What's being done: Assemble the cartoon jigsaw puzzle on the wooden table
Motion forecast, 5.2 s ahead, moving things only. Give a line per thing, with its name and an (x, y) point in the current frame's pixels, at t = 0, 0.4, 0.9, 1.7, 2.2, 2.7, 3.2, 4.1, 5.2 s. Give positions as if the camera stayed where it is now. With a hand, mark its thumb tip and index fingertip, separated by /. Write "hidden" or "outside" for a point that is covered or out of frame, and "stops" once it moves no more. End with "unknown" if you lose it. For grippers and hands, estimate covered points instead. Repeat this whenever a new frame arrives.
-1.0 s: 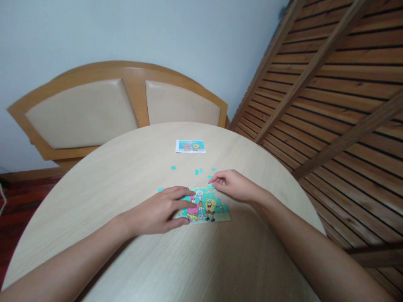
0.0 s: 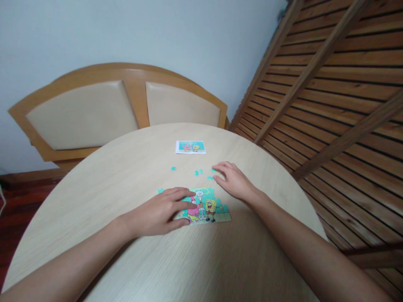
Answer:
turquoise puzzle piece: (214, 171) (218, 177) (225, 181) (224, 181) (222, 183) hidden hidden hidden hidden
turquoise puzzle piece: (221, 187) (221, 187) (221, 187) (221, 187) (221, 187) (213, 186) (212, 185) (211, 187) hidden
left hand: (189, 223)/(200, 210) (187, 218)/(197, 205) stops
right hand: (214, 176)/(211, 169) (219, 176)/(216, 174) (228, 178)/(220, 181) (226, 181)/(224, 181) (222, 186)/(224, 184) (211, 191)/(209, 184) (213, 185)/(209, 186) (210, 186)/(209, 189) (222, 180)/(222, 182)

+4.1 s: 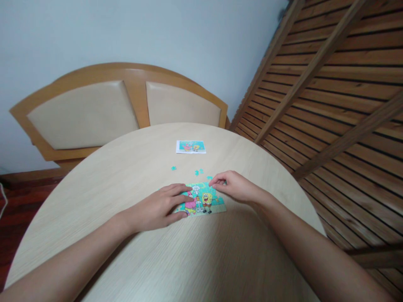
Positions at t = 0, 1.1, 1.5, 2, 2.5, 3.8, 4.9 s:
turquoise puzzle piece: hidden hidden (226, 181) (225, 182) (223, 184) (216, 185) hidden
right hand: (211, 186)/(209, 189) (222, 180)/(222, 181) (227, 184)/(228, 182) (226, 184)/(225, 181) (226, 185)/(221, 187) (218, 187)/(215, 183) (213, 182)/(212, 180)

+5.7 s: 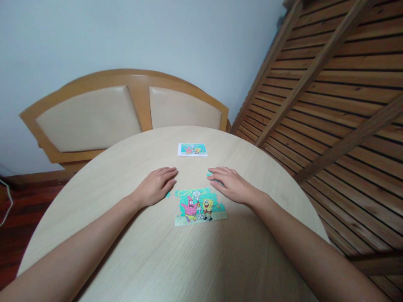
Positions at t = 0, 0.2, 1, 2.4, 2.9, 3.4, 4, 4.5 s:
turquoise puzzle piece: (173, 177) (172, 179) (181, 197) (163, 192) (163, 193) (163, 194) (166, 196) (178, 195)
turquoise puzzle piece: (168, 195) (168, 195) hidden (168, 194) (171, 197) (170, 203) stops
left hand: (175, 181)/(179, 174) (173, 181)/(172, 183) (180, 200)/(182, 198) (164, 195)/(165, 191) (169, 198)/(167, 199) (162, 198)/(163, 193) (166, 197)/(163, 198) (177, 204)/(174, 209)
right hand: (212, 183)/(207, 180) (217, 188)/(213, 187) (214, 187)/(209, 181) (206, 217)/(198, 196) (206, 217)/(198, 196) (206, 215)/(198, 195) (225, 181)/(221, 177) (224, 181)/(221, 179)

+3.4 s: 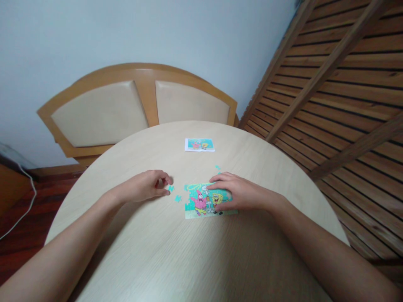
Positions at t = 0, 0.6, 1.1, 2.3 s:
turquoise puzzle piece: (171, 189) (174, 190) (186, 190) (172, 183)
left hand: (170, 192)/(171, 188) (174, 192)/(171, 193) (185, 199)/(182, 203) (171, 180)/(171, 182)
right hand: (215, 211)/(206, 191) (233, 177)/(229, 173) (233, 178)/(230, 175) (231, 183)/(230, 182)

